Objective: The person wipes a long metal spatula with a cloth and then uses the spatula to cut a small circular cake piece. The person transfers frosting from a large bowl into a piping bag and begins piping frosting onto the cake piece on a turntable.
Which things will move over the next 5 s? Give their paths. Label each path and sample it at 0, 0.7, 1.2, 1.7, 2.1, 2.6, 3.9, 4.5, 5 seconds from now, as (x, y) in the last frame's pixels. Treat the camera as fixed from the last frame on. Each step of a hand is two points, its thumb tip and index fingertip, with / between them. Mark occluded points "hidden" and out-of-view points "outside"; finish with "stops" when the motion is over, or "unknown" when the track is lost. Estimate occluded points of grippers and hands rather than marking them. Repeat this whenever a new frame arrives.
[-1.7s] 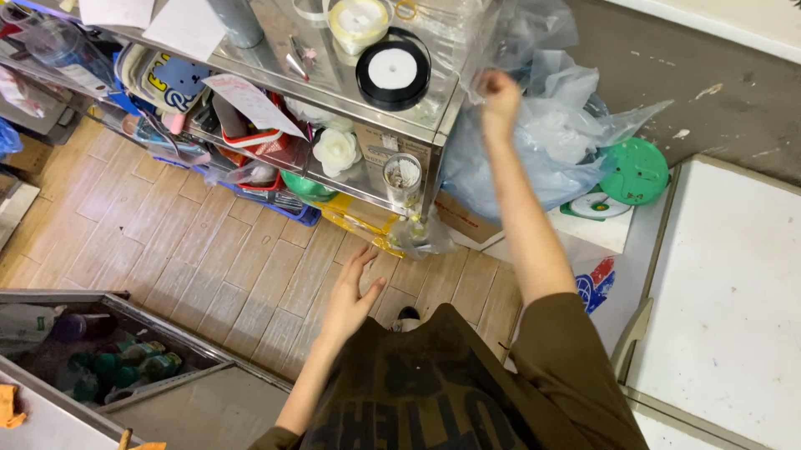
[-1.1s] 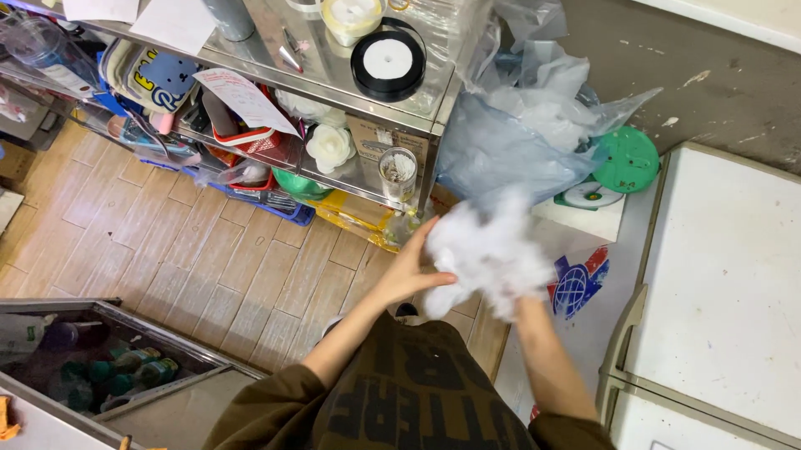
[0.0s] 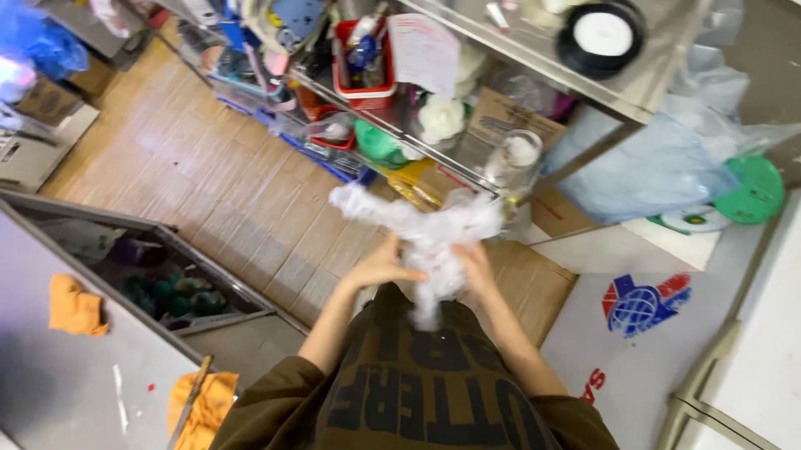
white plastic bag: (428, 240) (323, 231) (290, 248) (350, 210) (489, 126) hidden hidden hidden hidden
paper sheet with red writing: (425, 53) (425, 53) (425, 53) (425, 53) (425, 53) (425, 53) outside outside outside
left hand: (424, 278)/(413, 218) (326, 250)/(300, 224) (298, 256)/(279, 232) (351, 247)/(330, 208) (334, 239)/(303, 204) (345, 242)/(333, 218) (327, 191)/(321, 168) outside outside
right hand: (455, 247)/(453, 238) (335, 258)/(334, 235) (317, 235)/(296, 231) (360, 223)/(355, 215) (487, 135)/(521, 126) (498, 99)/(529, 76) (503, 17)/outside (470, 47)/outside (431, 44)/outside

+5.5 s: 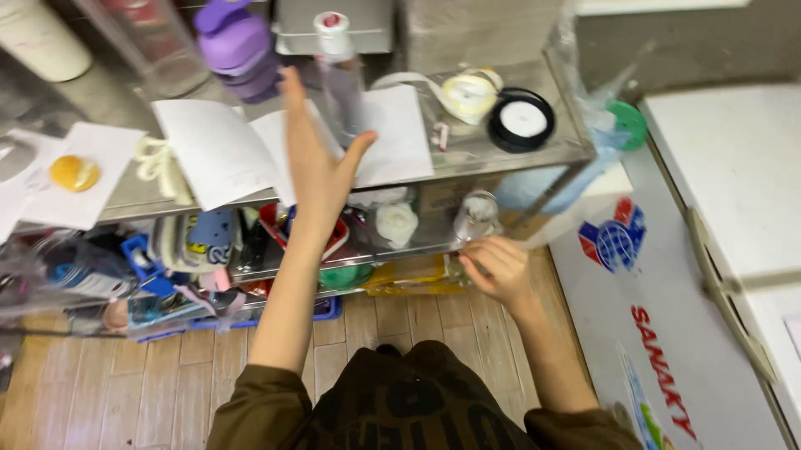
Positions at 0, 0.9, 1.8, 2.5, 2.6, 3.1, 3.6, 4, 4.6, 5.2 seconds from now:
left hand: (372, 136)/(293, 76) (435, 268)/(432, 249) (449, 387)/(429, 342) outside outside outside outside outside outside outside
right hand: (464, 254)/(471, 256) (529, 274)/(533, 267) (494, 391)/(488, 371) outside outside outside outside outside outside outside

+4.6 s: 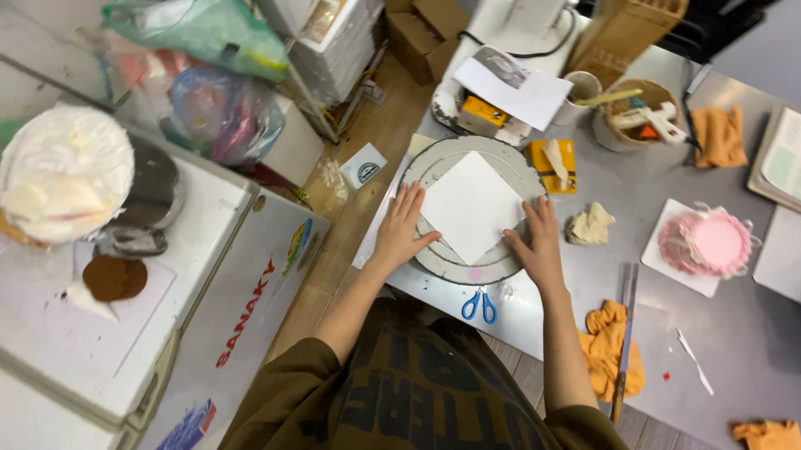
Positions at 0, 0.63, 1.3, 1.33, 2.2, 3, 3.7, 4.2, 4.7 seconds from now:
round gray cake turntable: (473, 209) (491, 202) stops
long metal spatula knife with wooden handle: (625, 340) (625, 340) (625, 340) (625, 340) (629, 355) (493, 273) (490, 327) (670, 409) (709, 407)
orange cloth: (611, 352) (611, 352) (611, 352) (611, 352) (611, 352) (611, 352) (611, 352) (621, 328) (616, 315)
left hand: (440, 235)/(419, 188) (440, 247)/(420, 205) (429, 227)/(418, 194) (430, 225)/(419, 193) (415, 271)/(414, 245) (350, 376)/(361, 358) (474, 371)/(475, 351) (585, 324)/(568, 302) (603, 316)/(613, 318)
right hand: (504, 234)/(524, 203) (515, 126)/(526, 121) (561, 171)/(566, 154) (570, 183)/(576, 167) (616, 364)/(629, 368) (489, 353)/(505, 357) (521, 412)/(542, 411) outside outside

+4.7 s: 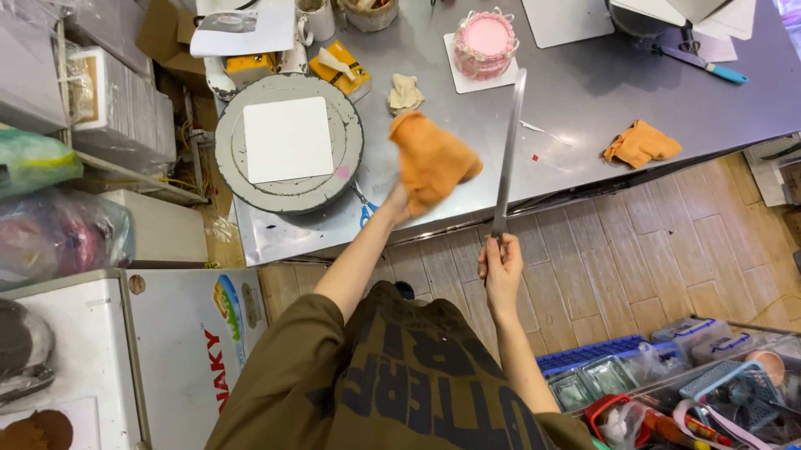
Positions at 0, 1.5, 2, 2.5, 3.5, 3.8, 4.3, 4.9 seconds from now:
long metal spatula knife with wooden handle: (507, 165) (450, 210) (509, 238) (480, 133) (409, 178) (451, 223) (530, 218) (514, 189)
orange cloth: (432, 160) (399, 161) (350, 109) (409, 205) (417, 209) (406, 182) (388, 127) (438, 154)
left hand: (421, 167)/(435, 165) (421, 165)/(413, 151) (361, 111)/(355, 89) (414, 216)/(422, 182) (436, 220)/(428, 193) (422, 189)/(412, 156) (399, 132)/(391, 100) (442, 156)/(446, 131)
right hand: (491, 243)/(489, 245) (492, 288)/(493, 283) (530, 314)/(529, 309) (484, 256)/(485, 243) (473, 268)/(477, 259) (505, 294)/(508, 286) (536, 305)/(548, 290) (529, 286)/(537, 274)

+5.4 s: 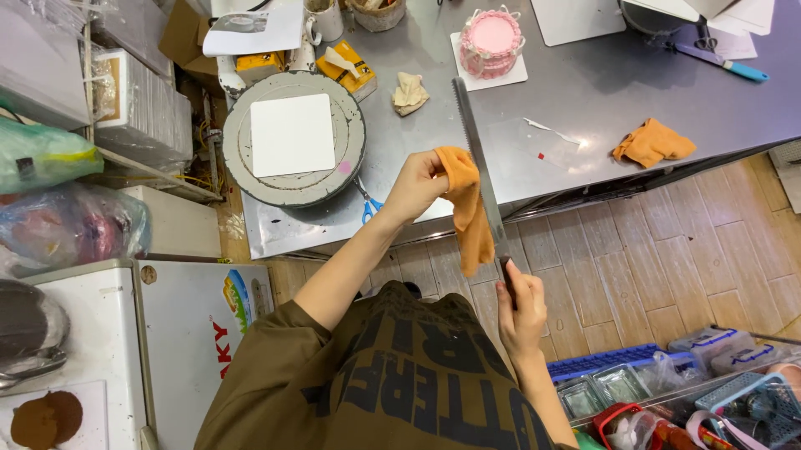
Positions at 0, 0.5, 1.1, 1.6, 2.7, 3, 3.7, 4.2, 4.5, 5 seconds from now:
long metal spatula knife with wooden handle: (483, 183) (477, 185) (478, 178) (461, 194) (459, 199) (462, 184) (489, 179) (493, 182) (543, 192) (349, 219)
orange cloth: (467, 204) (454, 181) (443, 187) (413, 144) (420, 166) (418, 160) (451, 170) (456, 166) (428, 164) (405, 200)
left hand: (461, 176)/(469, 166) (456, 167)/(465, 161) (434, 164)/(439, 151) (416, 124)/(423, 115) (414, 130)/(422, 122) (419, 137)/(423, 128) (453, 151)/(460, 141) (455, 143)/(463, 130) (437, 147)/(436, 132) (340, 295)/(330, 273)
right hand: (500, 282)/(510, 264) (497, 282)/(507, 265) (494, 275)/(502, 260) (495, 293)/(499, 278) (481, 294)/(490, 267) (486, 280)/(491, 262) (491, 275)/(501, 255) (498, 275)/(509, 253) (515, 267)/(541, 240) (383, 282)/(377, 273)

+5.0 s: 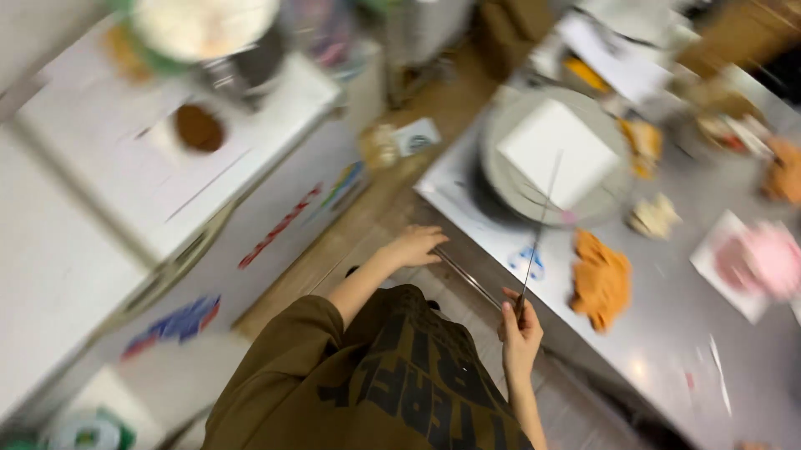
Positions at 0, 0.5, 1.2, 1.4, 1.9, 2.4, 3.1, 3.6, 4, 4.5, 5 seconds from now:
long metal spatula knife with wooden handle: (538, 238) (304, 177) (290, 151) (276, 158) (214, 158) (225, 159) (216, 153) (243, 173) (201, 142) (206, 153) (238, 169)
small round chocolate cake: (199, 127) (199, 127) (214, 117) (198, 135) (174, 145) (192, 146) (186, 141) stops
left hand: (436, 259)/(446, 236) (220, 176)/(201, 152) (255, 152)/(238, 104) (241, 160)/(213, 125) (223, 166)/(186, 149) (214, 152)/(189, 148) (208, 148)/(191, 143) (203, 144)/(194, 139) (199, 144)/(194, 140) stops
right hand: (506, 304)/(505, 291) (330, 209)/(325, 209) (314, 187)/(311, 187) (297, 189)/(297, 186) (252, 190)/(253, 178) (262, 193)/(262, 179) (249, 189)/(250, 176) (275, 210)/(283, 204) (238, 178)/(249, 177) (239, 181)/(249, 179) (262, 195)/(273, 194)

